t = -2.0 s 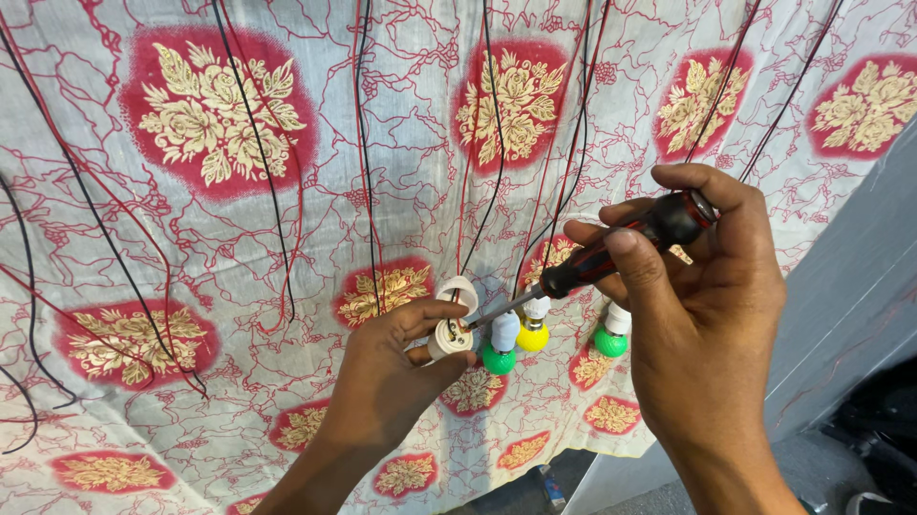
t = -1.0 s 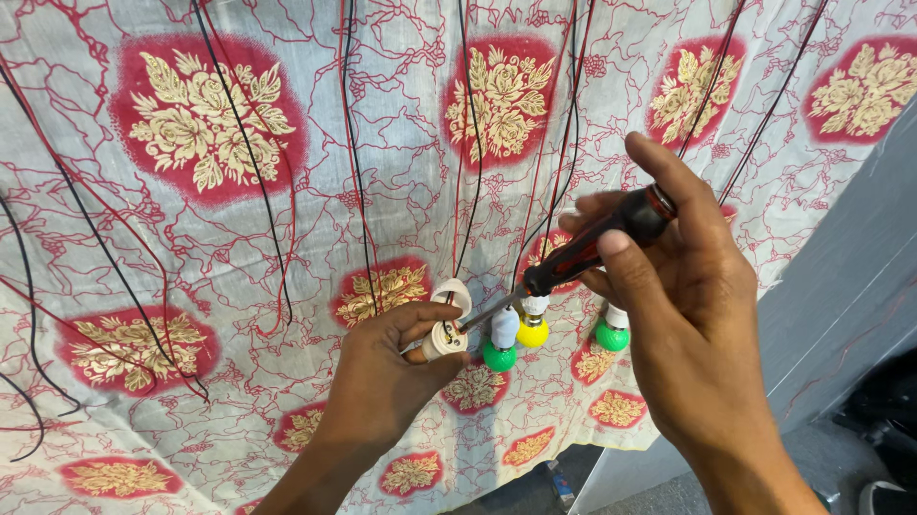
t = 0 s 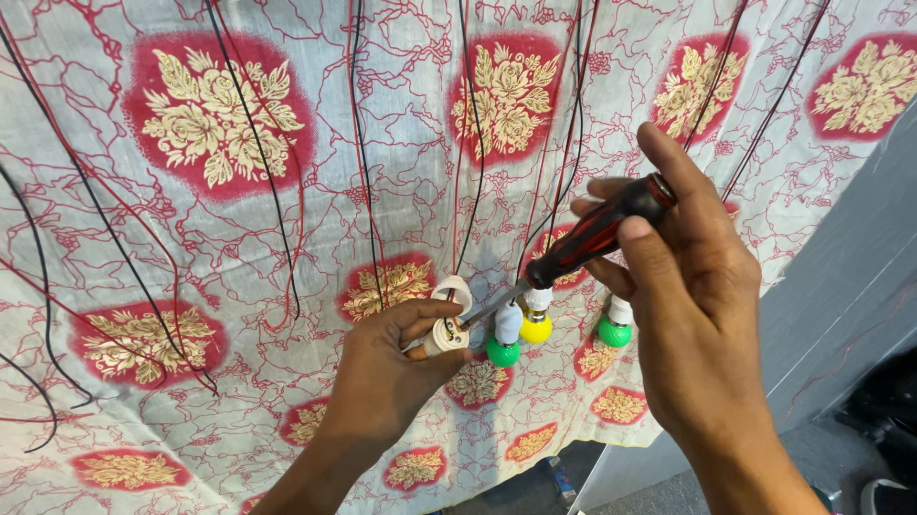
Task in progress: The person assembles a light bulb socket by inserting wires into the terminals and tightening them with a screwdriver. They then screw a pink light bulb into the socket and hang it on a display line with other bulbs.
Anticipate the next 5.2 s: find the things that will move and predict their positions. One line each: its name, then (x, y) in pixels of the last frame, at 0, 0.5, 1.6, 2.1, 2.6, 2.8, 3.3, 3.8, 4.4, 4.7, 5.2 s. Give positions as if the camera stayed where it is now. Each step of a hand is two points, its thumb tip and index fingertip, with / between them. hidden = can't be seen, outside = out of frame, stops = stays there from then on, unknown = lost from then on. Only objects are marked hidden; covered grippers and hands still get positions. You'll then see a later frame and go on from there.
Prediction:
black and red screwdriver: (576, 250) (570, 254) (600, 250) (588, 255) (580, 252) (576, 254) (573, 260) (579, 259) (575, 255) (576, 257) (570, 262)
right hand: (633, 230)/(651, 145) (605, 235)/(646, 140) (644, 229)/(706, 145) (627, 237)/(678, 160) (623, 223)/(655, 145) (619, 226)/(659, 134) (607, 240)/(640, 152) (618, 237)/(648, 157) (625, 246)/(650, 144) (625, 248)/(653, 145) (608, 252)/(643, 138)

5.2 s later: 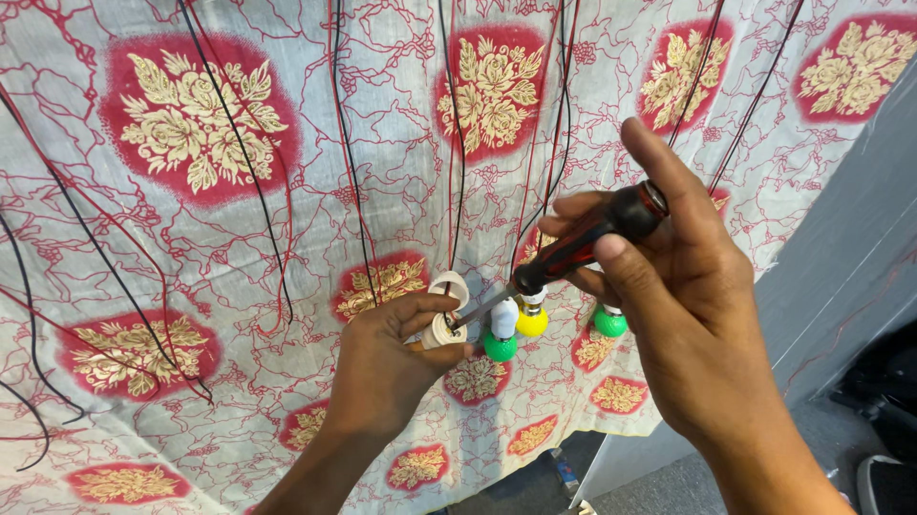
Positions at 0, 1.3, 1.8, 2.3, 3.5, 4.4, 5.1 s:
black and red screwdriver: (565, 257) (580, 270) (571, 267) (587, 259) (587, 255) (572, 255) (620, 324)
right hand: (603, 247)/(636, 130) (608, 250)/(641, 159) (600, 265)/(635, 155) (613, 241)/(662, 150) (628, 228)/(663, 152) (608, 230)/(637, 133) (607, 242)/(611, 195)

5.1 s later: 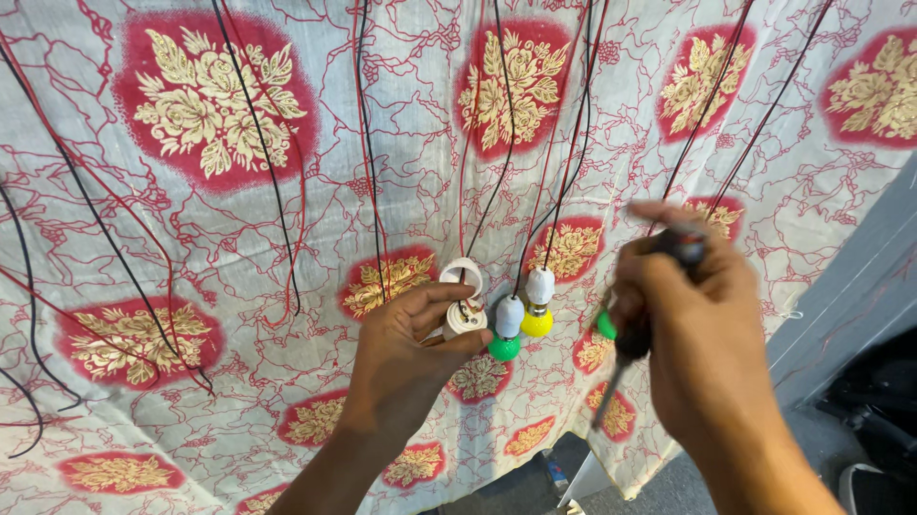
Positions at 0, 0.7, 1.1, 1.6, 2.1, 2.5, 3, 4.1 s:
black and red screwdriver: (636, 329) (556, 351) (553, 353) (546, 353) (542, 410) (533, 448) (541, 466) (546, 476)
white bulb socket with screw cap: (464, 312) (486, 318) (483, 318) (476, 320) (466, 323) (478, 340) (493, 349) (494, 371)
left hand: (486, 338)/(477, 292) (501, 344)/(497, 298) (500, 343)/(491, 300) (492, 346)/(487, 303) (479, 350)/(477, 306) (493, 377)/(496, 316) (499, 368)/(510, 324) (483, 376)/(510, 358)
right hand: (627, 245)/(632, 197) (505, 339)/(501, 317) (506, 337)/(501, 319) (497, 338)/(489, 320) (490, 333)/(495, 317) (509, 343)/(499, 344) (524, 349)/(507, 348) (497, 380)/(493, 377)

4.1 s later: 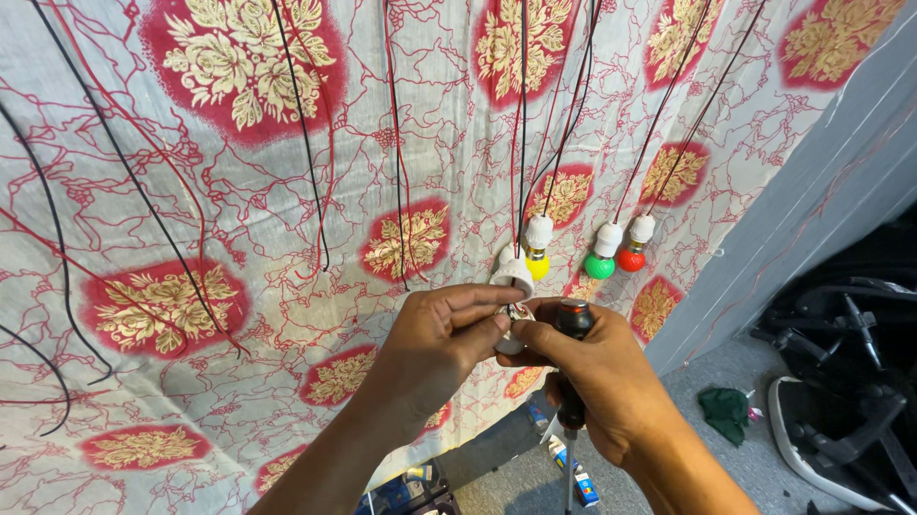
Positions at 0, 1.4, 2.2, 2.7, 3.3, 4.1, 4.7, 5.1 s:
white bulb socket with screw cap: (513, 315) (518, 308) (517, 310) (517, 306) (510, 298) (512, 300) (507, 296) (504, 296)
left hand: (505, 320)/(526, 302) (485, 283)/(505, 303) (504, 294)/(519, 291) (507, 303)/(516, 294) (492, 297)/(506, 290) (498, 306)/(509, 296) (496, 301)/(505, 288) (495, 306)/(501, 287)
right hand: (520, 322)/(510, 322) (540, 303)/(522, 315) (543, 296)/(528, 319) (539, 301)/(527, 313) (522, 313)/(514, 304) (528, 308)/(518, 307) (519, 308)/(522, 303) (518, 309)/(521, 303)

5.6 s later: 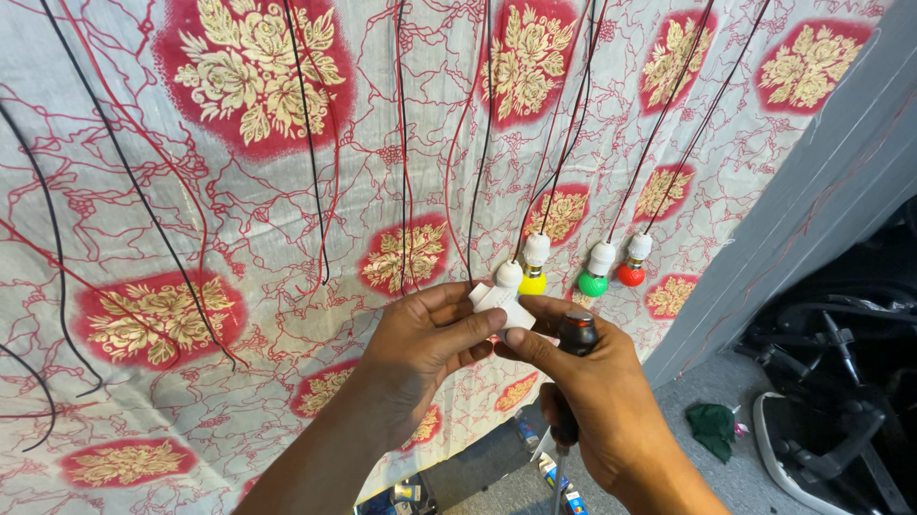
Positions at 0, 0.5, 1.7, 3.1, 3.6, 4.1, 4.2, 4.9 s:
black and red screwdriver: (565, 416) (561, 419) (530, 420) (559, 448) (583, 437) outside outside outside
white bulb socket with screw cap: (500, 309) (497, 307) (499, 316) (459, 285) (454, 266) stops
left hand: (492, 319)/(500, 299) (494, 318)/(500, 296) (500, 309)/(509, 306) (476, 310)/(457, 286) (517, 478)/(521, 488) (494, 447)/(487, 472) (513, 479)/(504, 499) outside
right hand: (510, 326)/(517, 314) (515, 322)/(512, 322) (494, 337)/(488, 324) (556, 366)/(541, 366) (604, 380)/(595, 396) outside outside outside

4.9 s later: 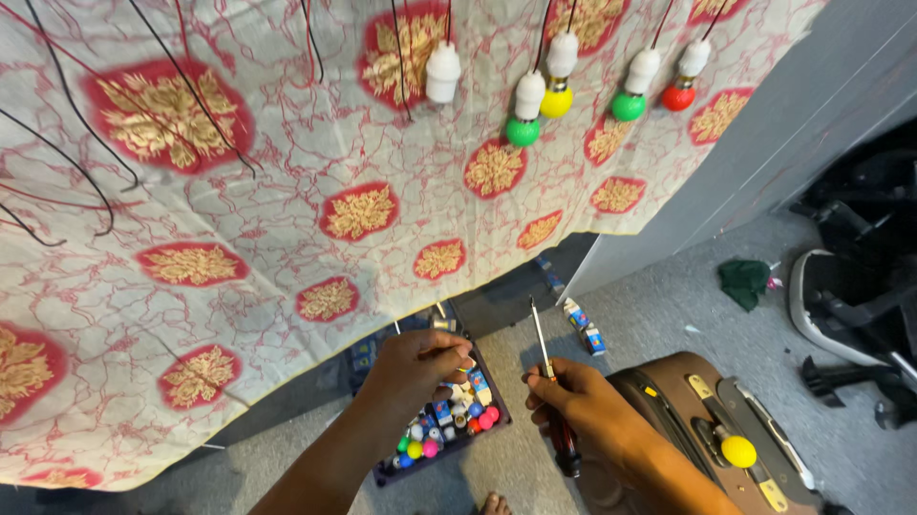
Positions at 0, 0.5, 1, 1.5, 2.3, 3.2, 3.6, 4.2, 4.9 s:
black and red screwdriver: (553, 393) (530, 431) (523, 446) (498, 430) (473, 407) (470, 421) (470, 396) (478, 383) (477, 385)
left hand: (462, 352)/(468, 354) (465, 394)/(465, 398) (480, 426)/(482, 425) (458, 418)/(463, 420) (442, 410)/(439, 410) (441, 407)/(437, 400) (450, 384)/(450, 385) (451, 375)/(455, 371) (450, 382)/(454, 371)
right hand: (530, 380)/(527, 388) (516, 411)/(509, 405) (515, 424)/(500, 427) (492, 418)/(482, 420) (459, 413)/(458, 412) (460, 427)/(450, 417) (457, 399)/(458, 391) (461, 385)/(461, 377) (462, 380)/(462, 378)

